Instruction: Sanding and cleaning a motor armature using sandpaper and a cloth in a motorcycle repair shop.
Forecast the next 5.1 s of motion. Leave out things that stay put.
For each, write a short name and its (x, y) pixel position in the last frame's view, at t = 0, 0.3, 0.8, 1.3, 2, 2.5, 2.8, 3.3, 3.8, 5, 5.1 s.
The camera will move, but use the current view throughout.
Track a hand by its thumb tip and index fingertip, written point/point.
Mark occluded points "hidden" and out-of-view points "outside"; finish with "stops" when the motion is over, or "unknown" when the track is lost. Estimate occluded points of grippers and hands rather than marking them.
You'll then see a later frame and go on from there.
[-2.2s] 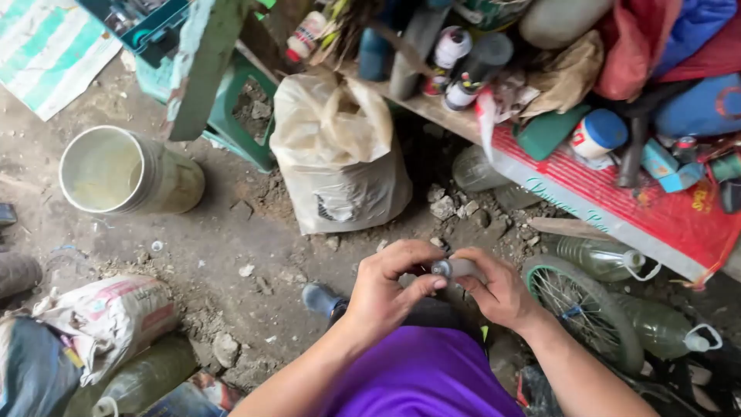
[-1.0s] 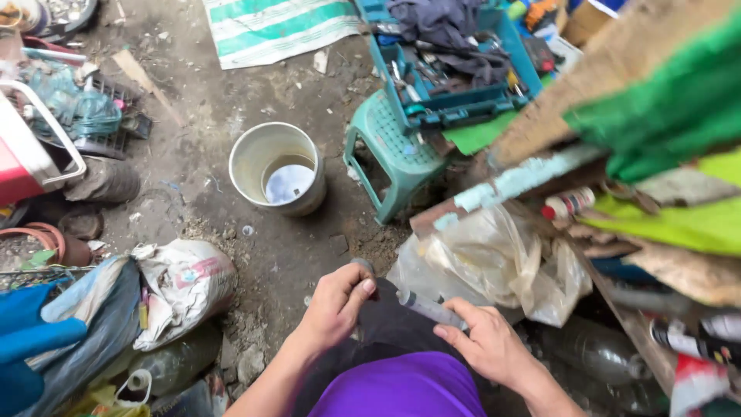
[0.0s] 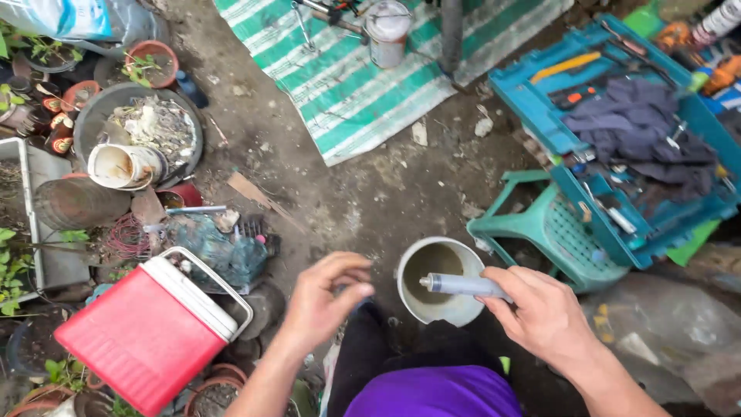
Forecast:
clear plastic syringe: (463, 285) (399, 219) outside outside outside outside outside outside outside outside outside
left hand: (374, 287)/(372, 267) (361, 220)/(361, 212) outside/(293, 16) outside outside outside outside outside outside outside outside
right hand: (484, 295)/(484, 279) (427, 227)/(423, 204) outside outside outside outside outside outside outside outside outside

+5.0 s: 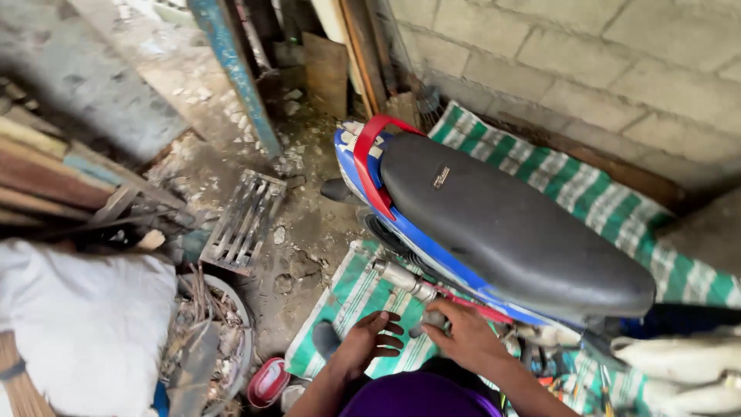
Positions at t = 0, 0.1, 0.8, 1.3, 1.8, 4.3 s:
clear plastic syringe: (431, 322) (409, 313) (357, 316) (218, 259) (163, 203) (167, 240)
left hand: (387, 312)/(400, 320) (371, 317)/(380, 317) (338, 320)/(341, 312) (203, 252)/(205, 252) (88, 144)/(175, 142) unknown
right hand: (423, 327)/(426, 314) (400, 319)/(407, 306) (348, 324)/(350, 312) (214, 264)/(218, 253) (163, 213)/(164, 186) (152, 244)/(177, 235)

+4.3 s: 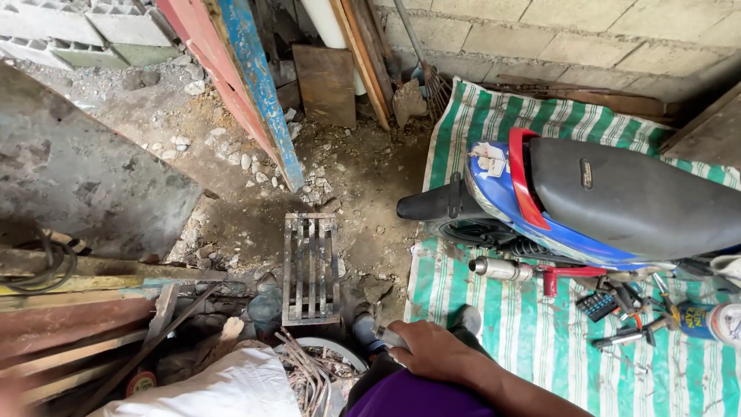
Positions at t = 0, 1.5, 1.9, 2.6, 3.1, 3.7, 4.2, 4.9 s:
clear plastic syringe: (394, 338) outside outside outside outside outside outside outside
right hand: (392, 351)/(389, 327) outside outside outside outside outside outside outside

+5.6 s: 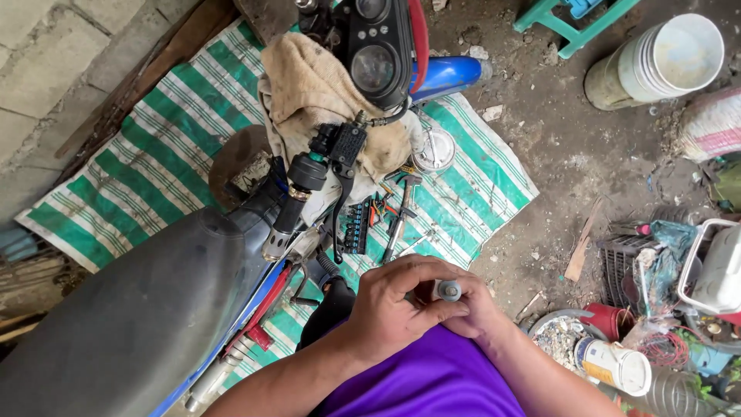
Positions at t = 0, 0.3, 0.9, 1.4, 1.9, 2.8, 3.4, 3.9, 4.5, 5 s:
clear plastic syringe: (447, 291) (447, 281) (447, 294) (429, 284) (437, 294) (424, 289) (424, 292) (400, 336) (388, 326) (391, 329)
left hand: (466, 301)/(455, 272) (474, 297)/(452, 267) (474, 302)/(454, 276) (416, 291)/(415, 263) (418, 303)/(415, 273) (403, 295)/(396, 270) (398, 301)/(391, 276) (387, 364)/(395, 323) (402, 334)/(409, 318) (403, 320)/(385, 325)
right hand: (441, 289)/(437, 284) (446, 293)/(435, 309) (442, 285)/(429, 297) (465, 295)/(460, 288) (484, 309)/(482, 296) (468, 306)/(472, 295) (472, 313)/(480, 298) (442, 347)/(452, 340) (432, 320)/(435, 313) (399, 299)/(395, 306)

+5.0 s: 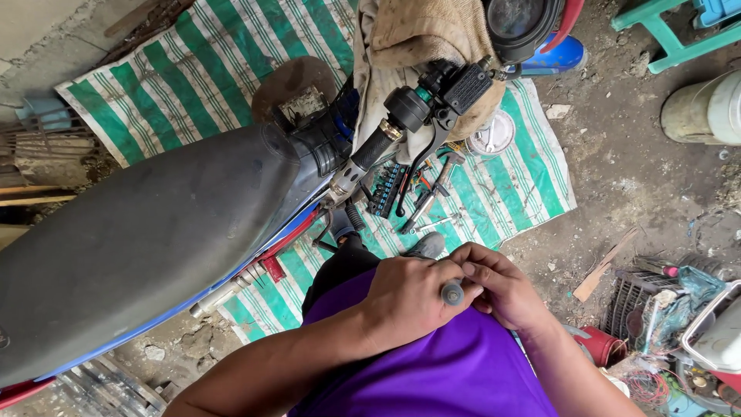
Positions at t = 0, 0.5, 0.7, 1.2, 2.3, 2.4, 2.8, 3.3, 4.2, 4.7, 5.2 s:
clear plastic syringe: (454, 292) (462, 297) (463, 297) (461, 298) (452, 297) (451, 297) (452, 297) (432, 258) (476, 262) (482, 256) (469, 252)
left hand: (480, 286)/(455, 286) (467, 291)/(453, 283) (464, 291)/(453, 283) (466, 291)/(452, 285) (463, 289)/(444, 286) (462, 291)/(444, 287) (460, 289)/(446, 286) (463, 258)/(447, 262) (444, 225)/(455, 230) (451, 244)/(458, 231) (443, 243)/(454, 223)
right hand: (464, 266)/(456, 271) (459, 266)/(445, 269) (458, 266)/(444, 269) (456, 266)/(444, 269) (457, 271)/(441, 273) (459, 271)/(441, 272) (459, 271)/(441, 270) (456, 275)/(443, 266) (517, 303)/(495, 261) (520, 274)/(496, 249) (491, 266)/(482, 258)

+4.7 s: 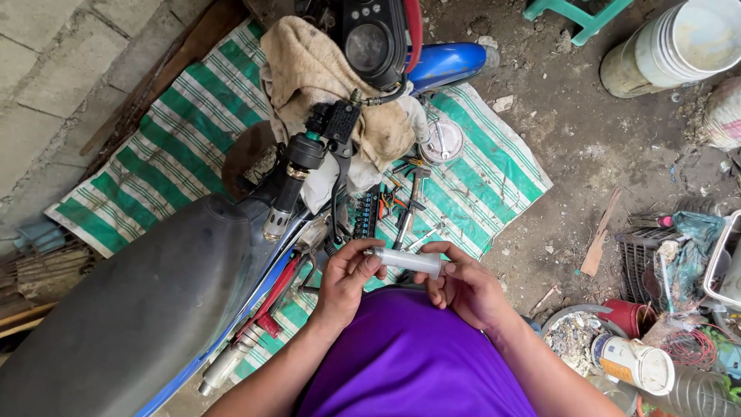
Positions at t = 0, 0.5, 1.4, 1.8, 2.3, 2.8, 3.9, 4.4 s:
clear plastic syringe: (410, 262) (397, 261) (406, 269) (399, 275) (401, 279) (392, 278) (436, 255) (498, 261)
left hand: (376, 258)/(382, 244) (362, 259)/(369, 239) (371, 271)/(368, 258) (346, 251)/(353, 254) (351, 276)/(355, 261) (352, 271)/(352, 264) (440, 260)/(432, 260) (501, 269)/(486, 257)
right hand: (448, 269)/(424, 251) (427, 268)/(420, 262) (434, 279)/(430, 269) (433, 289)/(436, 282) (434, 285)/(439, 281) (422, 288)/(426, 281) (496, 282)/(499, 269) (515, 254)/(509, 243)

